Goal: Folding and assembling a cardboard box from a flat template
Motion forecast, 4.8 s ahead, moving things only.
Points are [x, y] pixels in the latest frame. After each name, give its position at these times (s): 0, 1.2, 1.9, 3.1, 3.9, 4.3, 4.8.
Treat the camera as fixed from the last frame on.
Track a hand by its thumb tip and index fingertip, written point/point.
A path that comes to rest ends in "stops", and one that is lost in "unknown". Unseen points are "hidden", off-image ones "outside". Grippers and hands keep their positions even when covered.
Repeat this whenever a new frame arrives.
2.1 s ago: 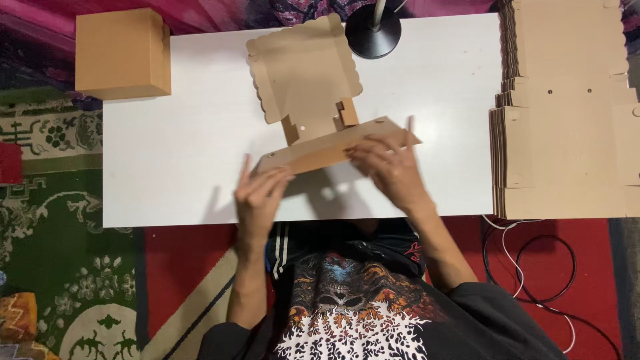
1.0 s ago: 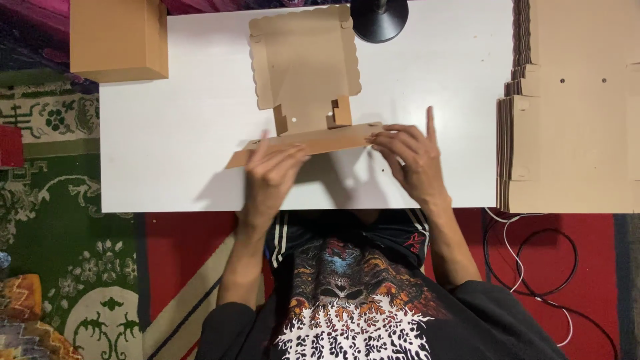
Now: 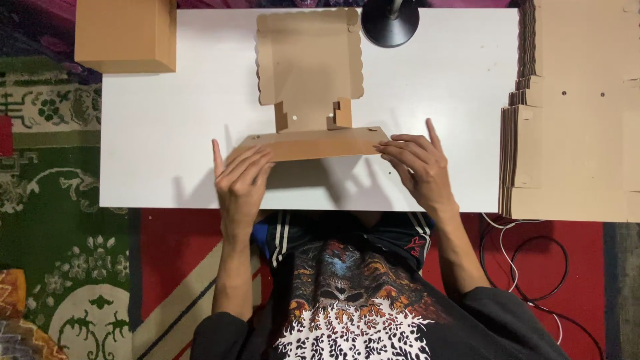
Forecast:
brown cardboard box template with scalloped lid: [311, 100] [328, 102] [315, 100] [312, 105] [331, 105] [317, 102] [313, 106]
left hand: [274, 161]/[274, 154] [295, 170]/[298, 168] [332, 160]/[336, 158] [322, 156]/[328, 153] [309, 176]/[313, 169] [271, 169]/[273, 161] [328, 167]/[331, 161]
right hand: [383, 155]/[378, 150] [367, 157]/[355, 150] [371, 155]/[367, 154] [359, 155]/[357, 151] [334, 169]/[327, 165] [385, 148]/[380, 143] [363, 159]/[358, 155]

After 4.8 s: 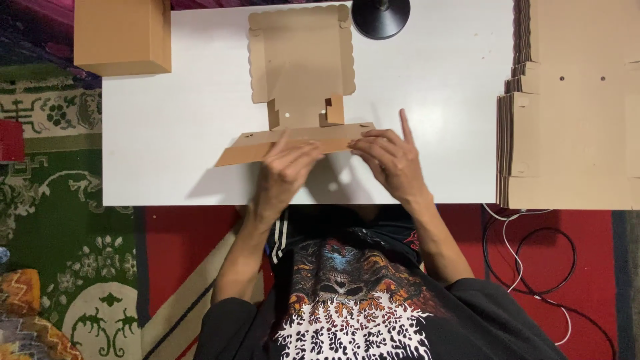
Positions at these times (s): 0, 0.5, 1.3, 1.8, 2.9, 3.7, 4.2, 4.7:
brown cardboard box template with scalloped lid: [303, 98] [317, 98] [306, 102] [303, 105] [325, 134] [324, 143] [381, 131] [382, 125]
left hand: [321, 159]/[324, 152] [289, 169]/[290, 163] [304, 172]/[306, 165] [306, 176]/[306, 167] [280, 169]/[276, 162] [303, 187]/[282, 175] [333, 155]/[328, 132] [328, 156]/[328, 130]
right hand: [354, 150]/[350, 145] [331, 158]/[325, 151] [361, 152]/[358, 147] [361, 171]/[358, 162] [334, 180]/[346, 173] [335, 179]/[344, 148] [370, 160]/[390, 140] [362, 164]/[384, 138]

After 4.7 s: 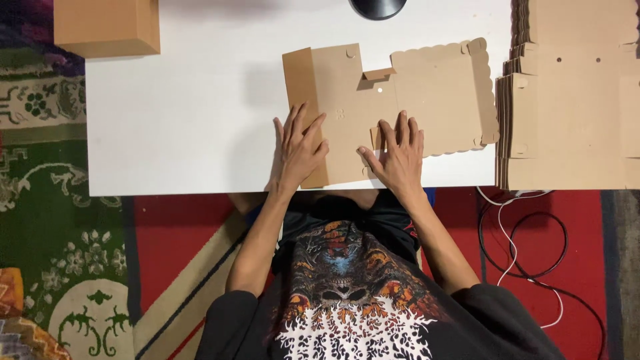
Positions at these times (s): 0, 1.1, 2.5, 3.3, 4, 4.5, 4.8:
brown cardboard box template with scalloped lid: [380, 110] [371, 105] [371, 114] [371, 114] [372, 110] [375, 122] [374, 131]
left hand: [325, 142]/[324, 115] [298, 196]/[295, 156] [324, 199]/[318, 167] [307, 166]/[309, 155] [329, 190]/[326, 153] [322, 194]/[325, 169] [315, 196]/[320, 186]
right hand: [359, 149]/[381, 123] [359, 173]/[367, 141] [359, 193]/[352, 165] [362, 157]/[361, 145] [346, 193]/[343, 155] [351, 189]/[348, 166] [353, 188]/[351, 178]

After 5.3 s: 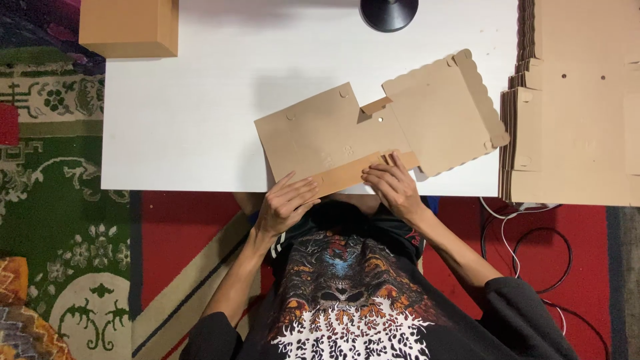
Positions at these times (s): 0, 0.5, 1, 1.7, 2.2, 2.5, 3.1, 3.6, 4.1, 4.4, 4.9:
brown cardboard box template with scalloped lid: [378, 134] [382, 109] [386, 96] [385, 88] [378, 96] [375, 98] [371, 104] [394, 114] [378, 117] [379, 117] [394, 123]
left hand: [318, 200]/[321, 192] [327, 165]/[331, 160] [330, 150]/[334, 145] [333, 145]/[345, 142] [319, 150]/[328, 147] [319, 154]/[327, 153] [319, 162]/[330, 157] [331, 170]/[336, 163] [314, 167]/[318, 162] [313, 165]/[319, 163] [338, 171]/[350, 167]
right hand: [366, 182]/[361, 176] [390, 143]/[384, 138] [392, 131]/[385, 126] [362, 139]/[359, 136] [409, 123]/[404, 117] [408, 123]/[404, 118] [411, 128]/[414, 116] [362, 161]/[358, 154] [407, 136]/[403, 131] [418, 136]/[412, 130] [380, 165]/[388, 151]

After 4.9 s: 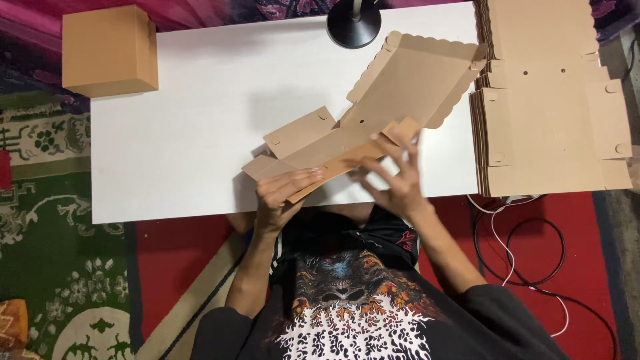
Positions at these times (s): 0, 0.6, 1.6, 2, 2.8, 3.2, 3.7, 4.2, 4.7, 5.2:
brown cardboard box template with scalloped lid: [362, 133] [358, 121] [346, 111] [348, 113] [345, 123] [346, 116] [368, 114] [382, 111] [369, 115] [363, 115]
left hand: [313, 184]/[324, 179] [304, 174]/[314, 171] [291, 170]/[296, 167] [304, 170]/[311, 165] [292, 177]/[298, 173] [294, 174]/[300, 171] [301, 170]/[302, 167] [308, 166]/[314, 159] [294, 166]/[300, 161] [298, 166]/[305, 160]
right hand: [355, 173]/[360, 160] [356, 158]/[350, 151] [397, 117]/[393, 113] [326, 164]/[328, 147] [380, 136]/[374, 130] [389, 132]/[386, 133] [426, 120]/[413, 116] [403, 131]/[398, 119] [331, 154]/[328, 151] [388, 132]/[384, 130]

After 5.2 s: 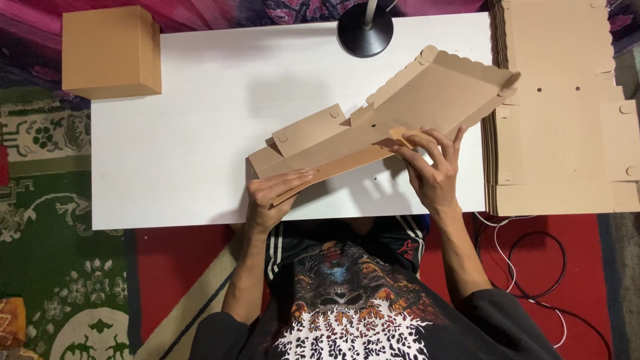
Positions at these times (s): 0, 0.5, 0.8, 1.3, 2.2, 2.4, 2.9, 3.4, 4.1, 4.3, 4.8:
brown cardboard box template with scalloped lid: [374, 134] [368, 133] [368, 131] [368, 129] [362, 132] [360, 134] [360, 134] [356, 135] stops
left hand: [306, 185]/[314, 179] [305, 184]/[315, 182] [309, 186]/[319, 182] [315, 189]/[328, 186] [306, 194]/[315, 190] [304, 192]/[311, 189] [310, 195]/[320, 191] [301, 191]/[308, 187] [299, 190]/[306, 190] [308, 196]/[318, 192] [299, 195]/[308, 191]
right hand: [399, 150]/[395, 148] [411, 149]/[406, 143] [410, 147]/[409, 137] [346, 180]/[339, 177] [406, 145]/[401, 144] [418, 140]/[414, 138] [326, 189]/[322, 185] [392, 154]/[387, 152] [410, 141]/[417, 136] [365, 174]/[367, 155] [364, 169]/[358, 165]

